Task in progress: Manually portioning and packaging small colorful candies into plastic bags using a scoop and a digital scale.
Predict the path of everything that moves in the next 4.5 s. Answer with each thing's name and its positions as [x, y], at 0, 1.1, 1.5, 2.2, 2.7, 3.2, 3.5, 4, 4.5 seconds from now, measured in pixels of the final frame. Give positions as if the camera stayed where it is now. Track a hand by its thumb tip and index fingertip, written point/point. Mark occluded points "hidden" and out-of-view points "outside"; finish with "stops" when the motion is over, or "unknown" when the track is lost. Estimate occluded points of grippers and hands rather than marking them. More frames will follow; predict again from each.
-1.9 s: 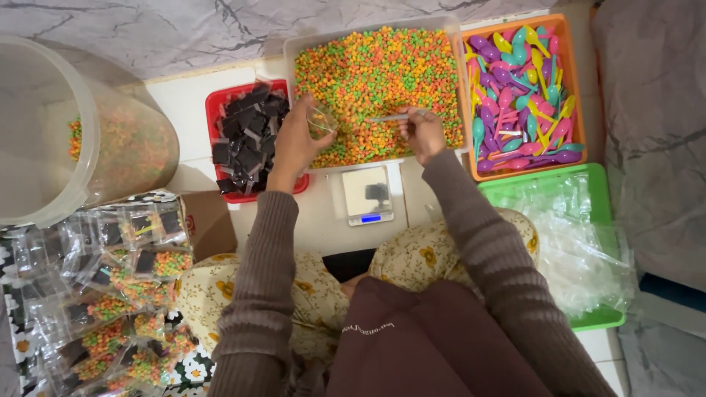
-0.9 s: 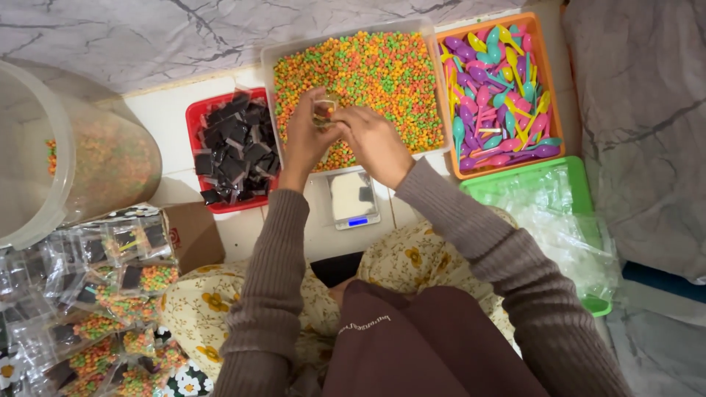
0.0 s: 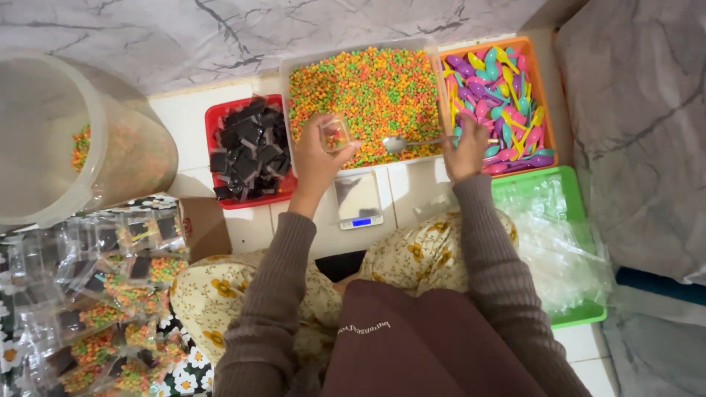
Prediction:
small clear zip bag: [334, 136] [366, 200] [366, 200] [364, 205] [227, 188] [206, 187] [212, 185] [251, 185] [264, 189]
dark chocolate sachet: hidden hidden hidden hidden hidden hidden [262, 158] [246, 169] [259, 184]
left hand: [359, 145]/[329, 115] [278, 209]/[265, 189] [275, 205]/[262, 186] [284, 209]/[264, 186] [253, 195]/[200, 177] [231, 187]/[181, 179] [239, 189]/[188, 175] [272, 195]/[229, 164] [284, 203]/[248, 167]
right hand: [443, 136]/[460, 113] [393, 201]/[393, 187] [414, 188]/[416, 179] [392, 195]/[394, 194] [248, 154]/[251, 138] [266, 167]/[274, 155] [252, 160]/[256, 159] [256, 180]/[255, 176] [277, 194]/[272, 188]

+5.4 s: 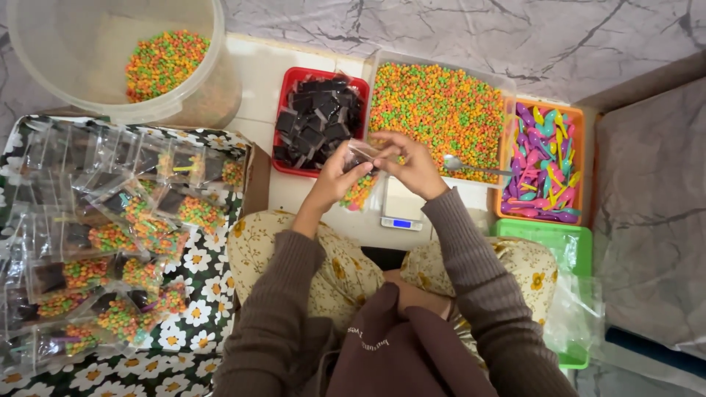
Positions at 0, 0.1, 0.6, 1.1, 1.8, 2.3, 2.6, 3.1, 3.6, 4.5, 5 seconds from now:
small clear zip bag: [360, 176] [357, 178] [356, 178] [353, 184] [351, 186] [356, 168] [265, 142] [192, 197] [177, 191] [185, 195] [185, 195]
dark chocolate sachet: [359, 162] [357, 162] [361, 167] [359, 171] [355, 174] [359, 161] [261, 136] [184, 195] [165, 190] hidden hidden
left hand: [375, 167]/[370, 149] [371, 167]/[371, 153] [365, 161]/[366, 152] [366, 161]/[364, 156] [360, 157]/[357, 161] [369, 187]/[362, 169] [279, 146]/[282, 141] [204, 209]/[193, 204] [187, 197]/[147, 205] [298, 220]/[293, 204] [287, 211]/[281, 195]
right hand: [374, 166]/[371, 134] [374, 168]/[368, 136] [374, 165]/[378, 126] [369, 165]/[369, 157] [359, 160]/[360, 164] [369, 152]/[369, 149] [468, 168]/[472, 151] [515, 196]/[512, 192] [508, 199]/[505, 194] [531, 237]/[532, 232] [513, 241]/[530, 241]

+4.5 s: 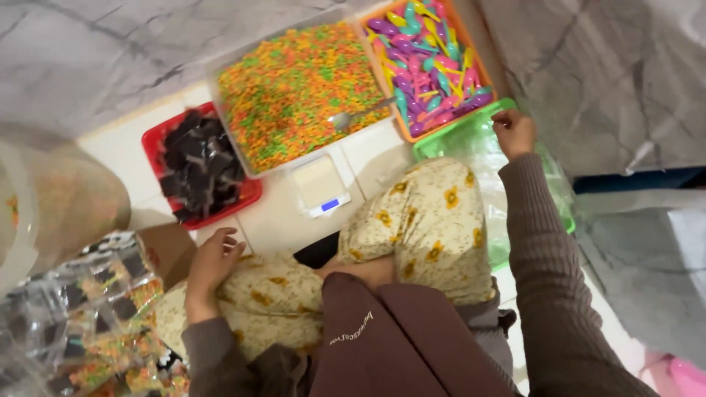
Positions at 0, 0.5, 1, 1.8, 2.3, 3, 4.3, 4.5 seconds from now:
small clear zip bag: hidden hidden [508, 143] [382, 138] [361, 147] [356, 147] [271, 178] [268, 177]
small purple plastic spoon: hidden hidden hidden hidden hidden [421, 91] [269, 180] [268, 178]
left hand: [244, 247]/[235, 234] [231, 245]/[221, 232] [223, 220]/[218, 207] [414, 163]/[386, 99] [373, 165]/[357, 133] [371, 164]/[354, 133] [292, 187]/[260, 160] [293, 184]/[257, 156]
right hand: [494, 124]/[493, 118] [478, 139]/[499, 127] [526, 114]/[526, 113] [402, 139]/[413, 108] [423, 109]/[423, 102] [415, 99]/[418, 93] [387, 107]/[390, 94] [372, 94]/[371, 96]

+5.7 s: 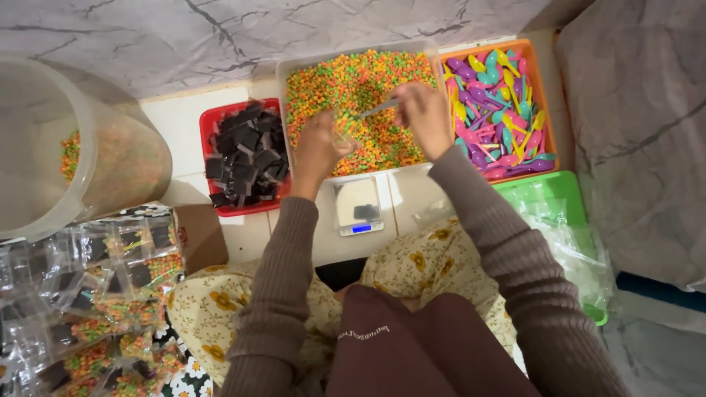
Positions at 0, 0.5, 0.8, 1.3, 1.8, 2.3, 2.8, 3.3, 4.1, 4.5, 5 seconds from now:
metal spoon: [375, 110] [421, 105] [388, 132] [388, 117] [380, 110] [422, 133] [387, 138] [389, 107] [423, 123] [419, 143] [408, 143]
small clear zip bag: [342, 132] [318, 133] [313, 134] [316, 134] [348, 129] [330, 135] [322, 134] [329, 133] [325, 132] [324, 140] [317, 126]
small purple plastic spoon: hidden [318, 135] [315, 135] [317, 136] hidden hidden hidden hidden [338, 147] [336, 154] hidden
left hand: [358, 147]/[333, 117] [341, 141]/[315, 118] [337, 138]/[306, 118] [340, 146]/[311, 118] [363, 139]/[336, 109] [349, 144]/[323, 117] [343, 145]/[315, 122] [343, 145]/[321, 115] [329, 126]/[329, 99] [301, 141]/[329, 103] [339, 132]/[317, 103]
right hand: [405, 91]/[394, 95] [446, 98]/[438, 102] [395, 125]/[387, 126] [420, 108]/[409, 108] [406, 100]/[396, 102] [435, 123]/[433, 124] [406, 127]/[396, 129] [431, 90]/[419, 94] [459, 117]/[446, 118] [447, 142]/[444, 136] [434, 135]/[428, 135]

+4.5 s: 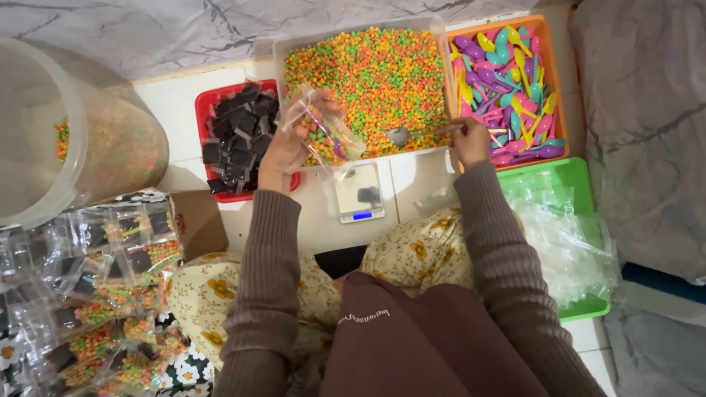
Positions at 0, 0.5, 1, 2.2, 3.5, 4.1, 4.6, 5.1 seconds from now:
metal spoon: [424, 131] [412, 131] [407, 96] [434, 132] stops
small clear zip bag: [323, 130] [316, 114] [338, 117] [361, 162] [363, 186] [372, 185] [227, 171] [186, 163]
left hand: [299, 132]/[329, 90] [339, 121]/[316, 89] [357, 130]/[330, 92] [373, 174]/[355, 126] [272, 184]/[255, 163] [289, 187]/[273, 166] [269, 182]/[203, 145] [216, 158]/[159, 144]
right hand: [453, 130]/[450, 124] [440, 123]/[433, 123] [458, 84]/[446, 84] [364, 168]/[360, 163] [421, 174]/[417, 166] [406, 181]/[409, 178] [232, 170]/[229, 161] [225, 129]/[257, 120]

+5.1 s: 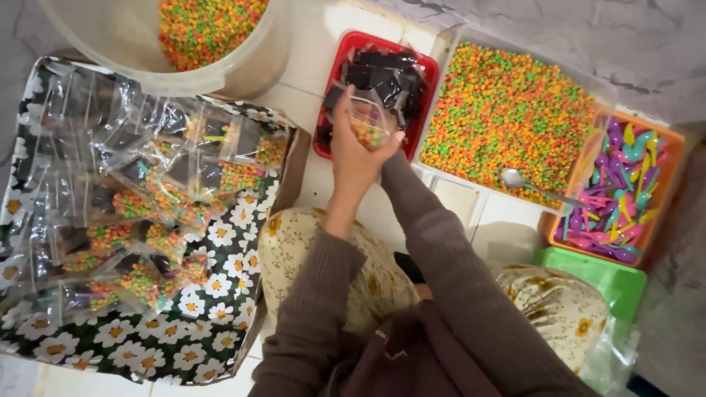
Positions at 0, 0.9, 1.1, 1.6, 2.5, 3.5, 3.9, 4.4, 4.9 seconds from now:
small clear zip bag: [367, 122] [419, 155] [419, 158] [420, 157] [415, 187] [410, 194] [412, 193] [425, 158] [188, 155]
dark chocolate sachet: hidden [423, 144] [417, 151] [415, 154] [421, 169] [417, 175] [421, 175] [430, 150] [161, 148]
left hand: [405, 135]/[348, 87] [426, 185]/[417, 121] [423, 186]/[419, 123] [421, 183]/[420, 121] [432, 169]/[433, 157] [425, 162]/[424, 159] [425, 159]/[426, 158] [439, 198]/[430, 173] [186, 172]/[171, 156]
right hand: [353, 90]/[378, 97] [430, 151]/[429, 145] [435, 164]/[433, 150] [426, 171]/[430, 164] [437, 171]/[441, 160] [426, 163]/[426, 158] [428, 162]/[429, 158] [456, 147]/[466, 128] [572, 217]/[572, 210]

